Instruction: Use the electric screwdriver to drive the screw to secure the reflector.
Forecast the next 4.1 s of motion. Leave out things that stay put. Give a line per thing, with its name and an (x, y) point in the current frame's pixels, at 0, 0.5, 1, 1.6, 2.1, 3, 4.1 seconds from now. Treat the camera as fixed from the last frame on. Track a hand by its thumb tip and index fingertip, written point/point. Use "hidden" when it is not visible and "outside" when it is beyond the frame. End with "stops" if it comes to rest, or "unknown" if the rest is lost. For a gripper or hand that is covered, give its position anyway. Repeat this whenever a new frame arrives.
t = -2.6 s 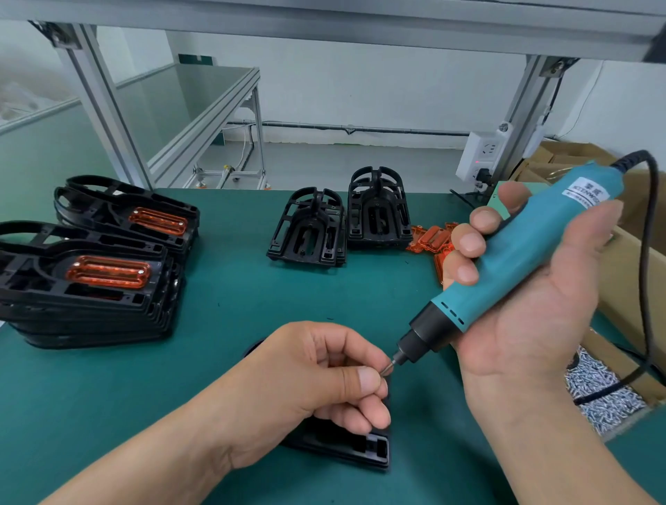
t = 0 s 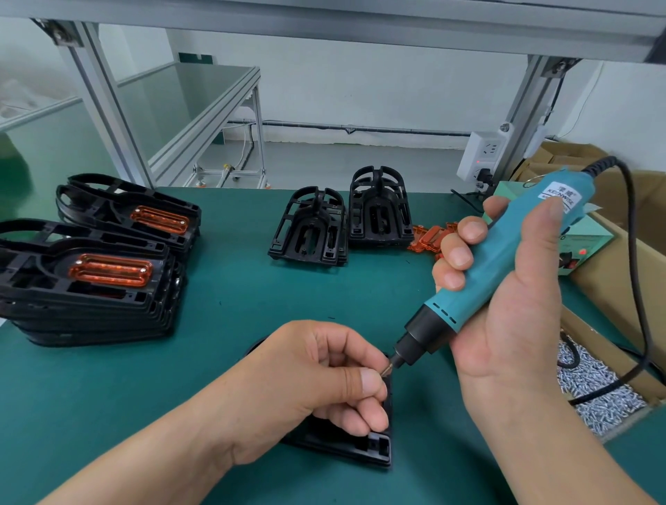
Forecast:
teal electric screwdriver: (495, 262) (495, 261) (495, 259) (490, 263) (477, 277) (468, 274) (471, 265)
black plastic base with orange reflector: (331, 425) (331, 425) (331, 425) (331, 425) (331, 425) (340, 415) (337, 416)
small silver screw: (383, 375) (383, 375) (382, 375) (381, 371) (370, 372) (379, 389) (374, 397)
left hand: (378, 381)/(379, 375) (377, 382)/(380, 376) (378, 382)/(381, 376) (377, 378)/(375, 360) (371, 344)/(381, 357) (361, 378)/(359, 356) (358, 383)/(354, 362)

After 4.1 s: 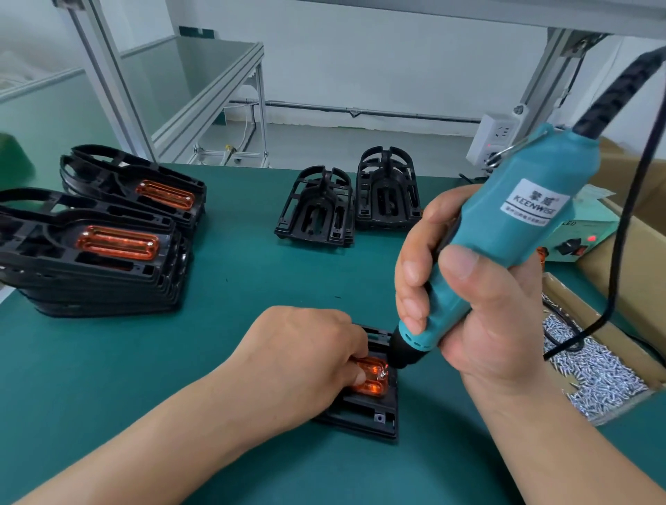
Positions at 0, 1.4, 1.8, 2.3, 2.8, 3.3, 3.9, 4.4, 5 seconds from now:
teal electric screwdriver: (491, 239) (476, 249) (504, 243) (484, 257) (502, 254) (517, 253) (521, 250) (497, 249) (453, 252)
black plastic base with orange reflector: (346, 389) (339, 395) (335, 384) (335, 384) (335, 384) (335, 384) (335, 384) (335, 384) (321, 379)
small silver screw: hidden hidden hidden hidden hidden (379, 333) (382, 337) (374, 328) (342, 355)
left hand: (365, 360)/(360, 340) (371, 363)/(357, 346) (325, 285)/(351, 282) (355, 312)/(353, 306) (358, 321)/(365, 325) (382, 337)/(383, 328) (388, 342)/(386, 331) (372, 333)/(371, 316) (314, 327)/(320, 309)
right hand: (427, 249)/(424, 215) (422, 242)/(403, 216) (502, 199)/(495, 192) (487, 213)/(478, 210) (514, 204)/(507, 202) (536, 200)/(526, 198) (536, 199)/(526, 197) (530, 194)/(503, 204) (461, 204)/(442, 207)

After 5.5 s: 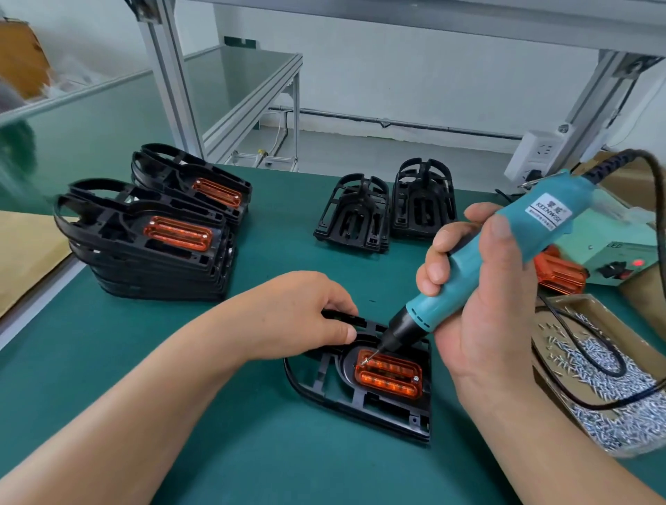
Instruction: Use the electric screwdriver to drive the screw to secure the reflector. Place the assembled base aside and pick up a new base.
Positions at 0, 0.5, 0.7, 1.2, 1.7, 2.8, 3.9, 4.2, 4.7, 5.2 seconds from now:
teal electric screwdriver: (484, 260) (476, 245) (477, 242) (469, 232) (412, 232) (511, 236) (509, 271) (512, 271) (511, 272) (520, 271)
black plastic base with orange reflector: (362, 375) (360, 377) (360, 376) (360, 377) (358, 378) (371, 371) (280, 254) (274, 254) (266, 254) (266, 254)
black plastic base: (354, 211) (354, 211) (354, 211) (354, 211) (354, 211) (354, 211) (354, 211) (354, 211) (368, 213) (366, 237)
left hand: (355, 327)/(358, 313) (354, 328)/(359, 317) (355, 328)/(359, 318) (355, 330)/(359, 320) (353, 330)/(364, 336) (356, 326)/(354, 321) (322, 267)/(294, 260) (328, 228)/(301, 219) (336, 218)/(341, 214) (342, 245)/(340, 164)
right hand: (482, 219)/(467, 218) (456, 214)/(442, 207) (454, 217)/(441, 208) (425, 216)/(418, 206) (365, 232)/(354, 214) (511, 197)/(499, 186) (521, 222)/(516, 219) (526, 221)/(521, 220) (524, 221)/(516, 220) (539, 221)/(533, 221)

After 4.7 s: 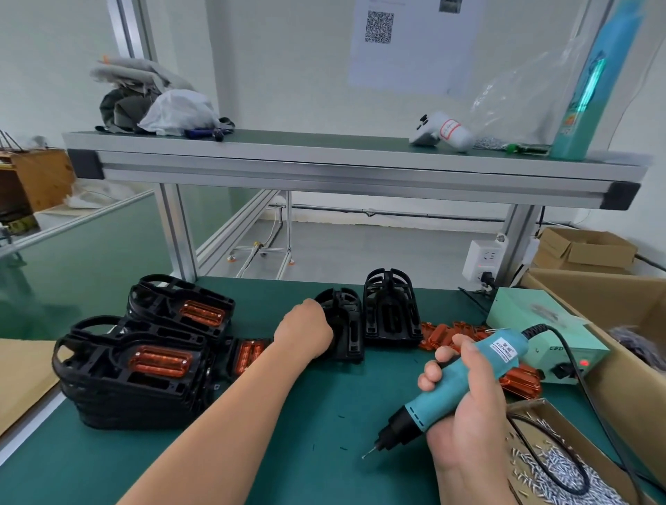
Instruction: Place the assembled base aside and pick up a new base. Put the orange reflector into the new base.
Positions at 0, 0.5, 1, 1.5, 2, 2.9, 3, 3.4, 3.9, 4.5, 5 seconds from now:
teal electric screwdriver: (456, 387) (464, 387) (510, 378) (555, 379) (581, 385) (580, 385) (577, 383) (552, 378) (545, 375) stops
black plastic base: (338, 323) (331, 353) (316, 491) (333, 497) (342, 501) stops
orange reflector: hidden hidden hidden hidden hidden (413, 381) (389, 405) (359, 469) (358, 471) (349, 448) (342, 463)
left hand: (308, 331)/(313, 326) (309, 363)/(305, 290) (282, 438)/(266, 414) (296, 472)/(261, 469) (444, 375)/(439, 380) (402, 380)/(403, 389) (380, 412)/(377, 415) (346, 492)/(368, 438) (341, 496)/(361, 459) (327, 464)/(359, 418) (338, 438)/(347, 422)
right hand: (458, 339)/(453, 338) (471, 339)/(467, 338) (524, 335)/(519, 334) (573, 342)/(567, 338) (598, 347)/(596, 348) (592, 346)/(594, 347) (587, 344)/(587, 344) (560, 341)/(559, 340) (553, 340)/(550, 340) stops

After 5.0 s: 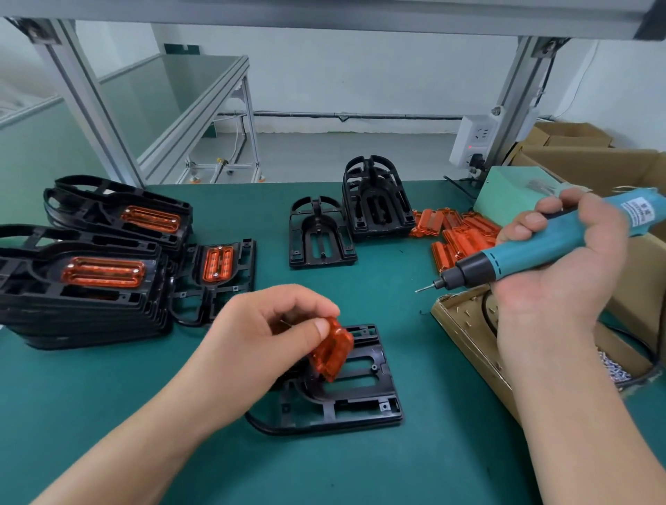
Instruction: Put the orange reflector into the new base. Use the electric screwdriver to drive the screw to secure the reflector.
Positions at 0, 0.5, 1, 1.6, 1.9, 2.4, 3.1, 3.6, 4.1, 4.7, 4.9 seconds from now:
teal electric screwdriver: (549, 239) (548, 240) (546, 240) (543, 240) (544, 240) (543, 239) (434, 276) (384, 323) (382, 329) (391, 321) (387, 323)
black plastic base: (328, 383) (328, 383) (328, 383) (328, 383) (333, 390) (330, 402) (321, 382) (314, 386) (313, 386) (308, 377) (308, 378)
orange reflector: (331, 350) (352, 373) (353, 371) (353, 375) (355, 381) (352, 392) (343, 371) (337, 372) (337, 373) (330, 364) (331, 366)
left hand: (325, 327)/(333, 310) (354, 333)/(365, 327) (350, 381)/(364, 351) (351, 372)/(357, 366) (353, 382)/(363, 373) (348, 361)/(350, 338) (319, 350)/(314, 329) (314, 352)/(304, 337) (317, 352)/(306, 329) (309, 344)/(302, 331) (309, 347)/(303, 328)
right hand: (561, 201)/(556, 200) (558, 201)/(554, 200) (555, 201)/(550, 199) (552, 201)/(546, 199) (555, 201)/(549, 197) (555, 200)/(549, 197) (391, 243)/(392, 236) (341, 348)/(362, 314) (342, 354)/(362, 323) (358, 348)/(347, 309) (356, 351)/(345, 309)

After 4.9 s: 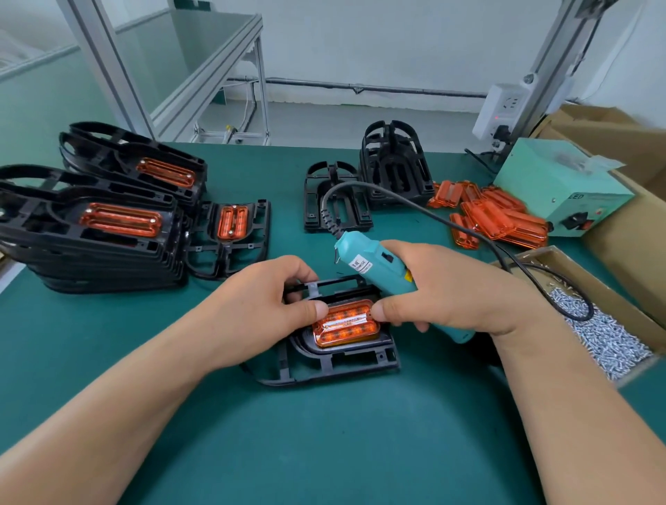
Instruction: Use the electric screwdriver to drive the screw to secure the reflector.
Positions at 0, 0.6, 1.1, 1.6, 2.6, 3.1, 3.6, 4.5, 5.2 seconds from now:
teal electric screwdriver: (404, 285) (400, 292) (403, 293) (400, 292) (596, 183) outside outside outside (544, 207)
orange reflector: (346, 323) (345, 323) (348, 322) (344, 325) (354, 336) (375, 332) (403, 327) stops
shallow cardboard tray of screws: (578, 317) (578, 317) (578, 317) (578, 317) (578, 317) (578, 317) (536, 310) (519, 312) (519, 312)
left hand: (324, 305)/(317, 287) (332, 329)/(320, 290) (331, 334)/(324, 288) (326, 323)/(318, 285) (337, 331)/(329, 283) (485, 347)/(492, 312) (525, 332)/(467, 329) (508, 306)/(510, 319) (399, 297)/(396, 295)
right hand: (370, 311)/(362, 269) (364, 321)/(365, 278) (365, 317)/(356, 276) (365, 316)/(361, 280) (610, 129)/(607, 123) unknown

